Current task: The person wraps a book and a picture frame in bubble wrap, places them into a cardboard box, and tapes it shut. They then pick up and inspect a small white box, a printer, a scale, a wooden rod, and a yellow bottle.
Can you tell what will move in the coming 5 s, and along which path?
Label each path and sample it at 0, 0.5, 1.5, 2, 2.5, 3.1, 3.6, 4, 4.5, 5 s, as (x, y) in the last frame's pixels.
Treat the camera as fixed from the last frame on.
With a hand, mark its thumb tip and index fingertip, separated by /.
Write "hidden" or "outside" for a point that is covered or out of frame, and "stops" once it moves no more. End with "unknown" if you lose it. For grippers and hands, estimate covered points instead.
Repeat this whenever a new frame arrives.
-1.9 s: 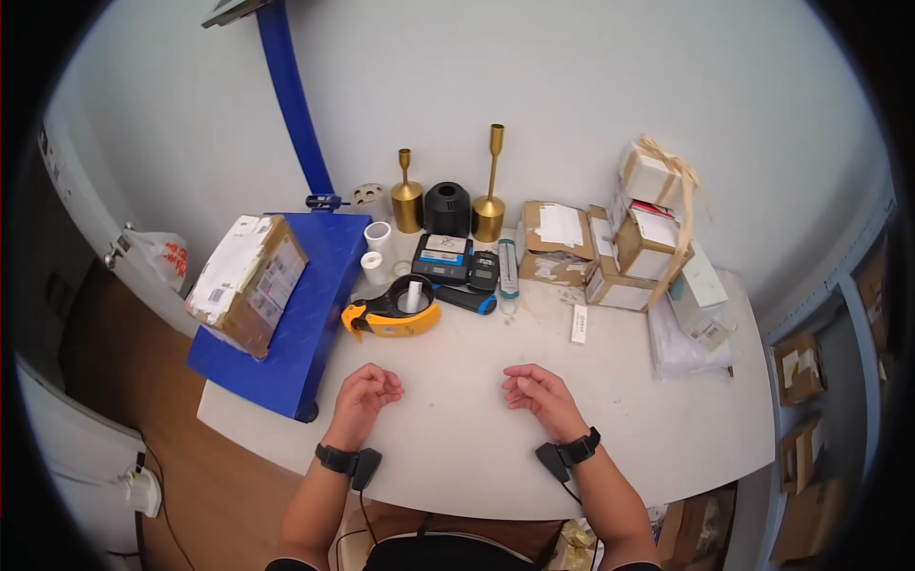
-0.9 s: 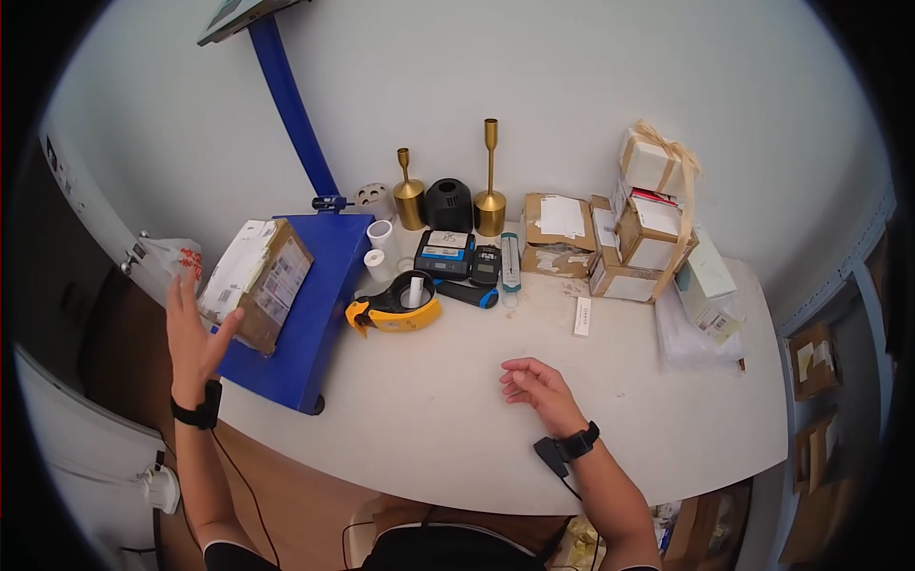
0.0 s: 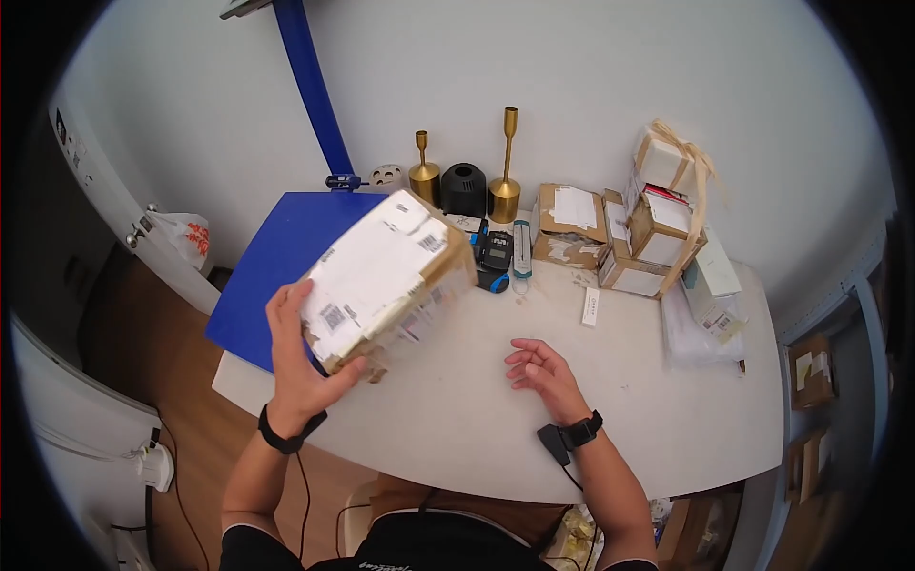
taped cardboard box with white labels: (389, 283) (576, 365) (643, 386) (623, 368) (642, 365) (634, 374) (577, 209) (576, 195) stops
left hand: (359, 362)/(311, 286) (535, 442)/(528, 365) (461, 345)/(478, 347) stops
right hand: (528, 363)/(517, 340) (603, 387)/(604, 356) (675, 380)/(659, 370) (617, 405)/(657, 360) (615, 406)/(660, 363) (631, 427)/(682, 369) (568, 256)/(617, 203) (554, 213)/(600, 184) (597, 176)/(645, 152) (676, 214)/(705, 200)

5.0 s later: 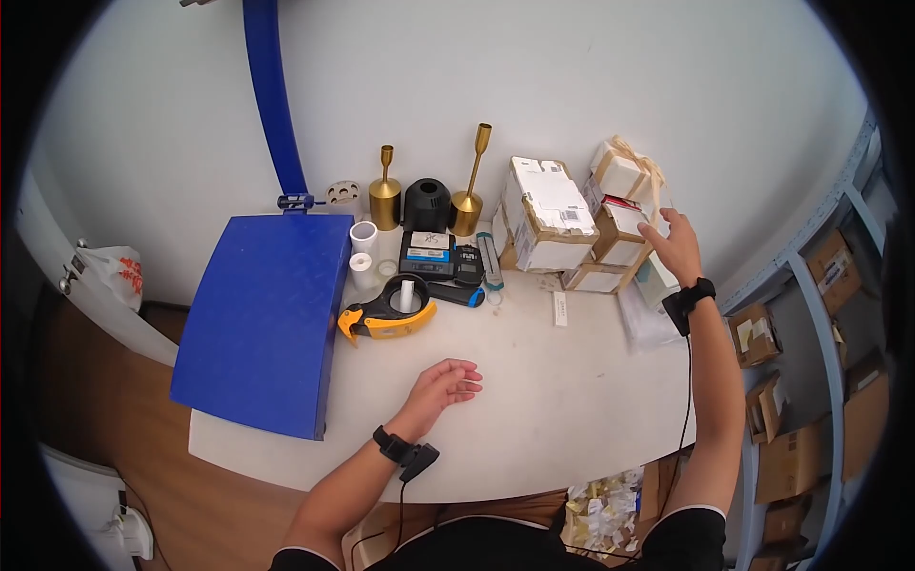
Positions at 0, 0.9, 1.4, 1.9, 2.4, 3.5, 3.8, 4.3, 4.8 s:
left hand: (460, 371)/(473, 369) (458, 370)/(473, 369) (456, 366)/(470, 366) (364, 143)/(368, 164) (546, 42)/(487, 41) unknown
right hand: (644, 227)/(664, 211) (691, 167)/(697, 138) (663, 190)/(672, 166) (748, 168)/(746, 148) (696, 187)/(702, 164) (811, 143)/(816, 123) (737, 303)/(741, 267) (677, 324)/(683, 295) (644, 193)/(673, 171)

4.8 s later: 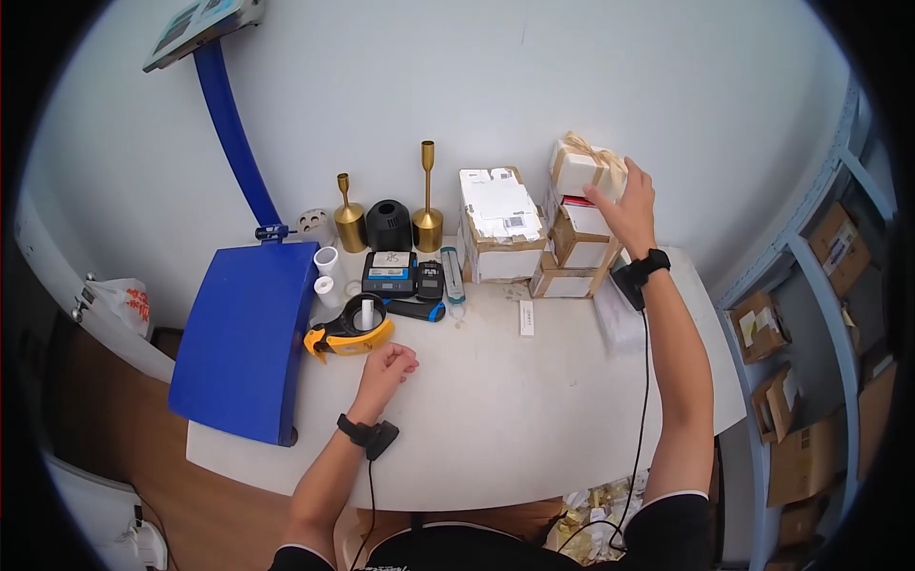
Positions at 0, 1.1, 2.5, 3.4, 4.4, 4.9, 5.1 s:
white gift box with gold ribbon: (588, 168) (564, 325) (465, 390) (457, 372) (452, 369) (454, 371) (464, 365)
left hand: (410, 355)/(413, 357) (406, 360)/(414, 353) (404, 360)/(431, 363) (431, 385)/(416, 344) (426, 381)/(409, 336) (429, 386)/(411, 333) (425, 383)/(417, 339)
right hand: (591, 187)/(626, 159) (625, 326)/(572, 299) (481, 391)/(476, 354) (474, 381)/(471, 351) (470, 385)/(477, 339) (473, 389)/(475, 340) (491, 371)/(483, 339)

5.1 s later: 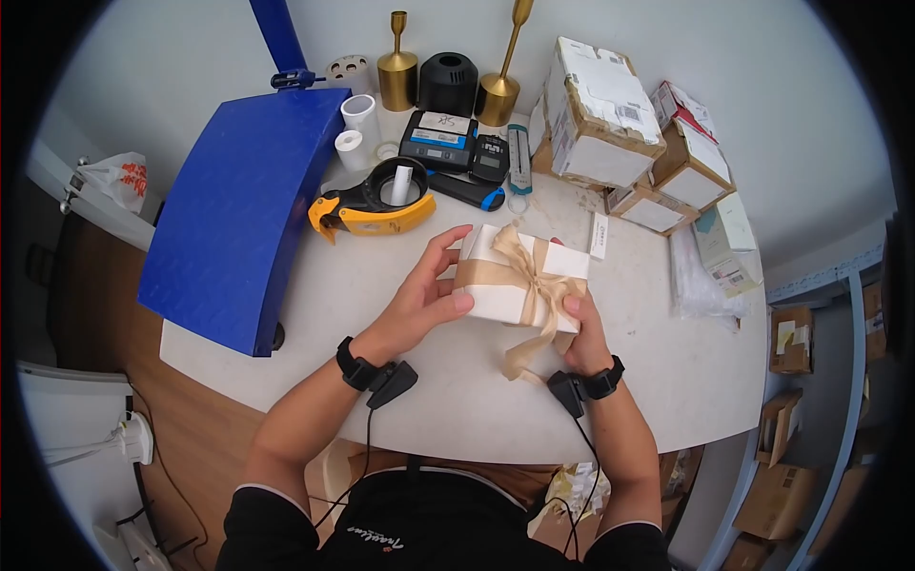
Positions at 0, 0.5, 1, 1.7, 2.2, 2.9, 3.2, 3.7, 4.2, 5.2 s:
white gift box with gold ribbon: (522, 278) (505, 275) (510, 259) (748, 144) (702, 87) (691, 82) stops
small flat white box with printed logo: (598, 236) (598, 236) (598, 236) (598, 236) (598, 236) (598, 236) (598, 236) (598, 236) (598, 236) (572, 247)
left hand: (474, 299)/(470, 231) (469, 288)/(475, 260) (486, 315)/(477, 269) (467, 287)/(487, 267) (470, 288)/(488, 274) (469, 287)/(489, 274) (452, 272)/(475, 261) (276, 195)/(357, 161) (394, 164)/(437, 173) (484, 276)/(502, 274)
right hand: (564, 298)/(550, 249) (546, 290)/(552, 254) (494, 322)/(557, 236) (777, 165)/(749, 141) (733, 87)/(718, 85) (758, 195)/(763, 174) (751, 270)/(754, 234) (658, 284)/(658, 259) (631, 265)/(626, 250) (576, 265)/(592, 258)

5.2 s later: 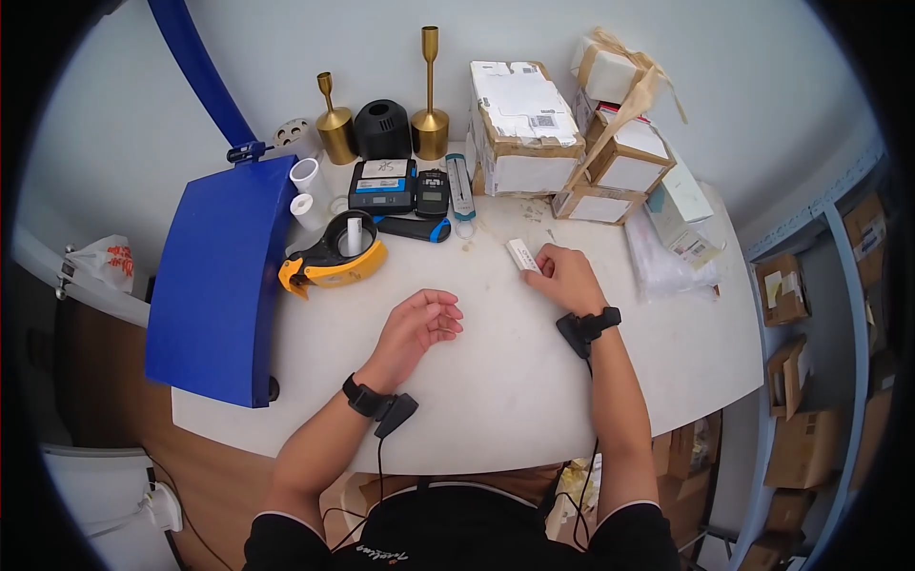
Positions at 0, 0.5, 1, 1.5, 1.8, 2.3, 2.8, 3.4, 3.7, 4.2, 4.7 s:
small flat white box with printed logo: (523, 258) (471, 323) (466, 307) (467, 305) (469, 304) (470, 303) (470, 302) (473, 301) (476, 308) (477, 306) (476, 317)
left hand: (435, 306)/(454, 300) (444, 318)/(448, 305) (447, 312)/(453, 306) (437, 317)/(450, 300) (436, 317)/(451, 300) (438, 314)/(450, 299) (435, 305)/(448, 298) (441, 311)/(451, 305) (444, 317)/(451, 312) (441, 321)/(450, 320) (447, 331)/(453, 330)
right hand: (529, 275)/(545, 265) (486, 333)/(484, 310) (492, 310)/(482, 293) (494, 308)/(483, 292) (494, 307)/(483, 291) (496, 306)/(485, 290) (498, 306)/(487, 290) (500, 302)/(485, 279) (492, 314)/(481, 292) (493, 311)/(482, 292) (492, 320)/(480, 301)

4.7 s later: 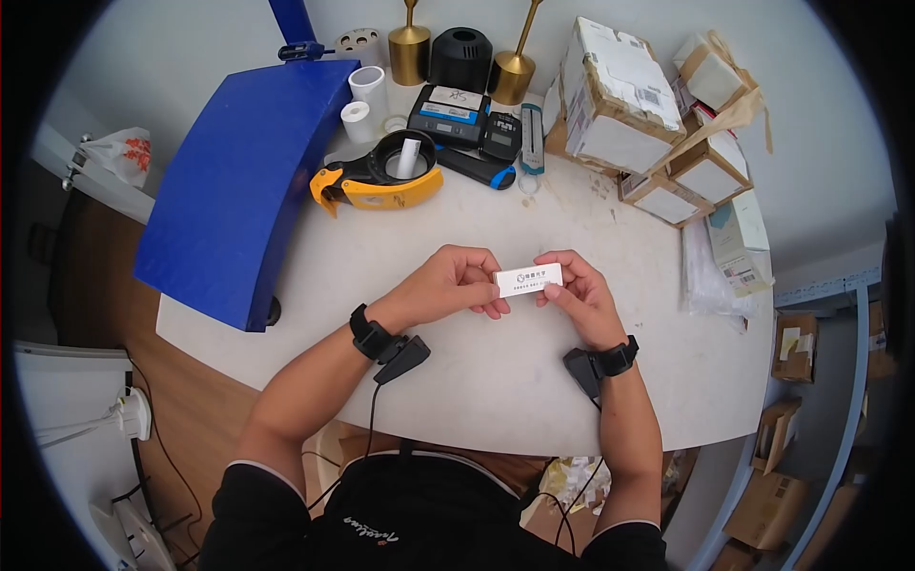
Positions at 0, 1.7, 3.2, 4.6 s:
left hand: (495, 287)/(500, 288) (490, 302)/(498, 309) (480, 309)/(491, 314) (481, 297)/(488, 309)
right hand: (546, 288)/(536, 264) (543, 294)/(529, 270) (545, 296)/(536, 271) (532, 296)/(524, 278)

